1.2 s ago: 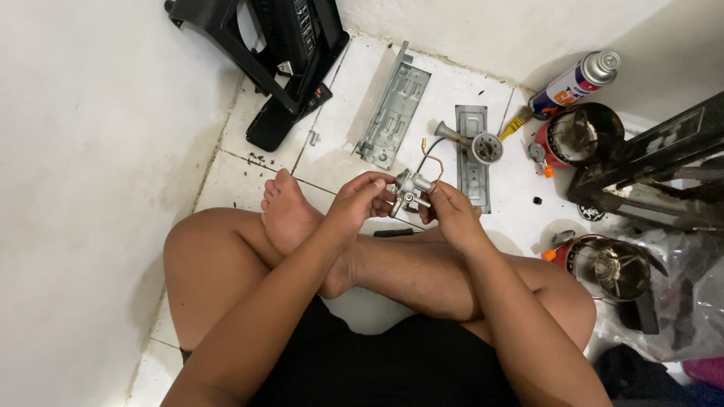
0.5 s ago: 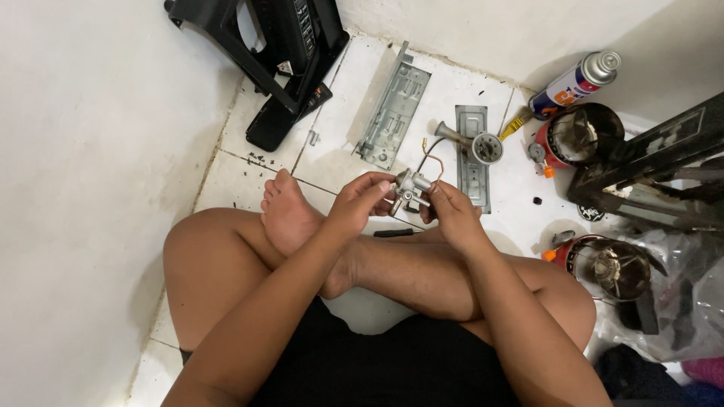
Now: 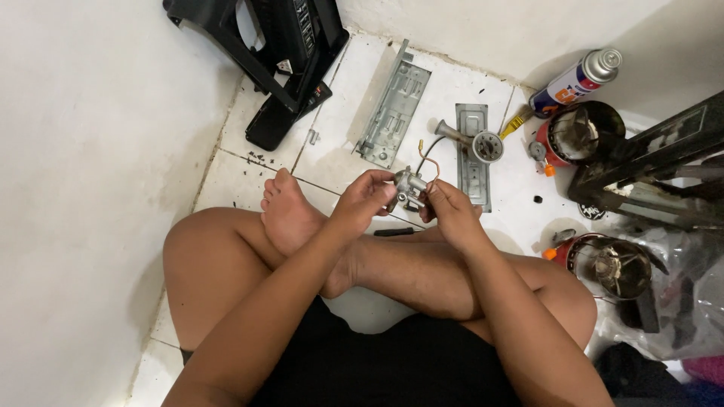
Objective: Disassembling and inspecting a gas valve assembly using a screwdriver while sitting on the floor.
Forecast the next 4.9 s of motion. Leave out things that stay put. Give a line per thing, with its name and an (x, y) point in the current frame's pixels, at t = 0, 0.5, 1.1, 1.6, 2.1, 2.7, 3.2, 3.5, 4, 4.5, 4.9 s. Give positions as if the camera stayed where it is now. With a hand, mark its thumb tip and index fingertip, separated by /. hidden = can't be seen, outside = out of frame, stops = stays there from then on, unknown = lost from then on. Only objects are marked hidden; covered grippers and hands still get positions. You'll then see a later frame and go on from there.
silver gas valve assembly with copper tube: (408, 187) (408, 188) (406, 190) (405, 189) (433, 181) (436, 178) (437, 178) (431, 179) (422, 178) (425, 181) (421, 186)
left hand: (393, 188)/(394, 177) (377, 174)/(391, 177) (394, 188)/(394, 178) (402, 204)/(396, 175) (399, 199)/(397, 187) (389, 190)/(390, 186) (392, 192)/(392, 185) (397, 201)/(392, 174) (385, 192)/(382, 162) (389, 191)/(389, 164) (392, 191)/(396, 179)
right hand: (432, 181)/(419, 201) (431, 181)/(419, 199) (421, 190)/(416, 193) (424, 189)/(414, 181) (441, 177)/(441, 169) (437, 185)/(444, 162) (439, 185)/(445, 162) (435, 188)/(444, 175) (465, 166)/(442, 173) (453, 171)/(446, 178) (445, 173)/(434, 179)

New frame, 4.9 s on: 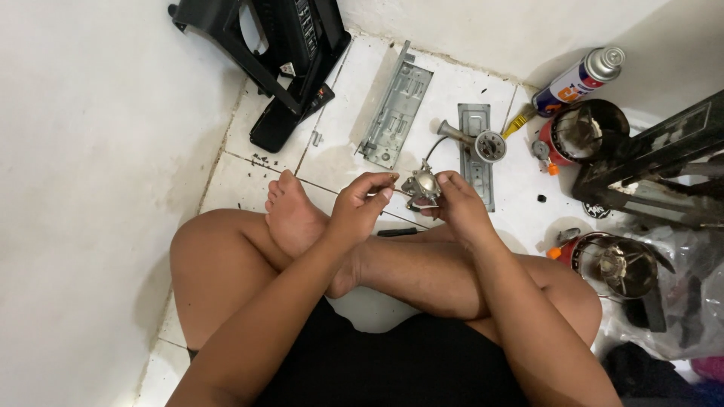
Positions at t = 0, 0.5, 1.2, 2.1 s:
silver gas valve assembly with copper tube: (422, 187) (406, 187) (408, 184) (396, 187)
left hand: (392, 192)/(396, 180) (373, 178)/(377, 165) (385, 181)/(391, 172) (394, 189)/(368, 160)
right hand: (446, 173)/(435, 179) (433, 183)/(424, 195) (438, 179)/(424, 194) (407, 207)/(412, 195)

